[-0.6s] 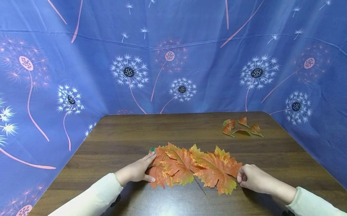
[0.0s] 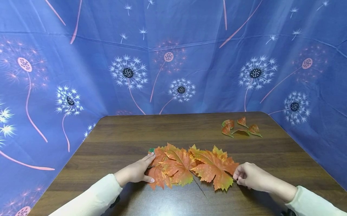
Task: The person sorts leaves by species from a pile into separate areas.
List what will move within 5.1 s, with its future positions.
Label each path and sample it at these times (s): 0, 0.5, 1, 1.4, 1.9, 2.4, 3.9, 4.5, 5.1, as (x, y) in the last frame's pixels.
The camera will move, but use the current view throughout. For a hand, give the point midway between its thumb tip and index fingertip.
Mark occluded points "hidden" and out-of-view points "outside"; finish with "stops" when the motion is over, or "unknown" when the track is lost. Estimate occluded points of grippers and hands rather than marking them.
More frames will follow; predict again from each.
large orange maple leaf sprig: (214, 167) (211, 157) (207, 148) (202, 140) (201, 129) stops
right hand: (242, 183) (236, 172) (229, 160) (225, 152) (220, 144) (216, 140) (211, 137) (213, 137) (214, 136)

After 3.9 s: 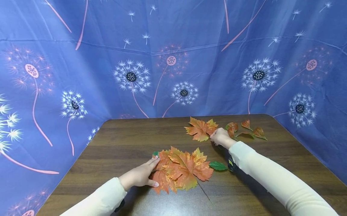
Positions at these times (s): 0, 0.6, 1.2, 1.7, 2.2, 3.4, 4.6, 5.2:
large orange maple leaf sprig: (187, 167) (187, 167) (187, 167) (187, 167) (187, 167) (187, 167) (183, 151) (182, 138)
right hand: (215, 140) (216, 140) (218, 139) (218, 146) (212, 167) (209, 188) (201, 175) (198, 158)

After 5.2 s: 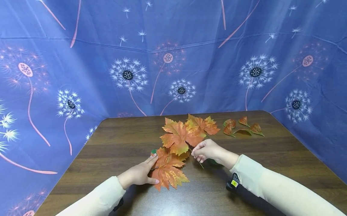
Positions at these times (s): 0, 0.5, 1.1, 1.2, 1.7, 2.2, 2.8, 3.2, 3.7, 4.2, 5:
large orange maple leaf sprig: (180, 136) (185, 125) (188, 122) (189, 122) (186, 126) stops
right hand: (196, 156) (197, 144) (199, 138) (199, 138) (198, 138) (203, 135) (203, 135) (204, 139) (209, 145) (213, 152) (215, 162)

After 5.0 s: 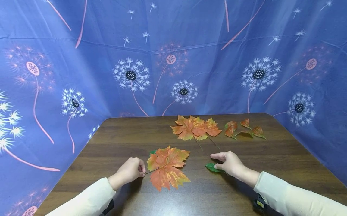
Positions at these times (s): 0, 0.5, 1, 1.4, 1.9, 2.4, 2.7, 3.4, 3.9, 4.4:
large orange maple leaf sprig: (168, 167) (168, 168) (171, 158) (173, 150) (182, 147) (187, 127) (192, 124) (195, 126) stops
left hand: (145, 177) (146, 177) (148, 170) (151, 163) (162, 155) (172, 142) (179, 138) (182, 137) (183, 137) (180, 138)
right hand: (216, 164) (215, 169) stops

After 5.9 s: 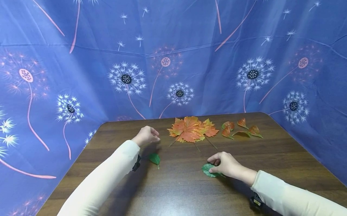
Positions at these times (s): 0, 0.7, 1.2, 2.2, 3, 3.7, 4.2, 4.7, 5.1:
small green leaf: (209, 170) (210, 171) (211, 171) (211, 171) (205, 160) (195, 147) (184, 144) (177, 141) (175, 141)
small green leaf: (155, 159) (155, 159) (156, 159) (153, 164) (162, 157) (163, 149) (159, 146) (156, 144) (155, 144)
left hand: (161, 139) (157, 149) (158, 158) (154, 162) (161, 155) (162, 150) (158, 147) (155, 146) (154, 146)
right hand: (212, 169) (214, 171) (215, 171) (215, 170) (209, 159) (200, 146) (189, 143) (182, 141) (181, 140)

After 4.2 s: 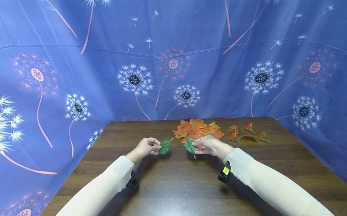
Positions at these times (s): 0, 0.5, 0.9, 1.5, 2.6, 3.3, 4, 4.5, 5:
small green leaf: (190, 146) (182, 143) (181, 142) (174, 139) (166, 135) (164, 136) stops
small green leaf: (164, 147) (161, 145) (161, 145) (158, 144) (153, 138) (153, 139) (153, 138) (154, 139) hidden
left hand: (163, 148) (161, 147) (160, 147) (157, 146) (152, 141) stops
right hand: (195, 145) (188, 143) (186, 142) (180, 139) (172, 135) stops

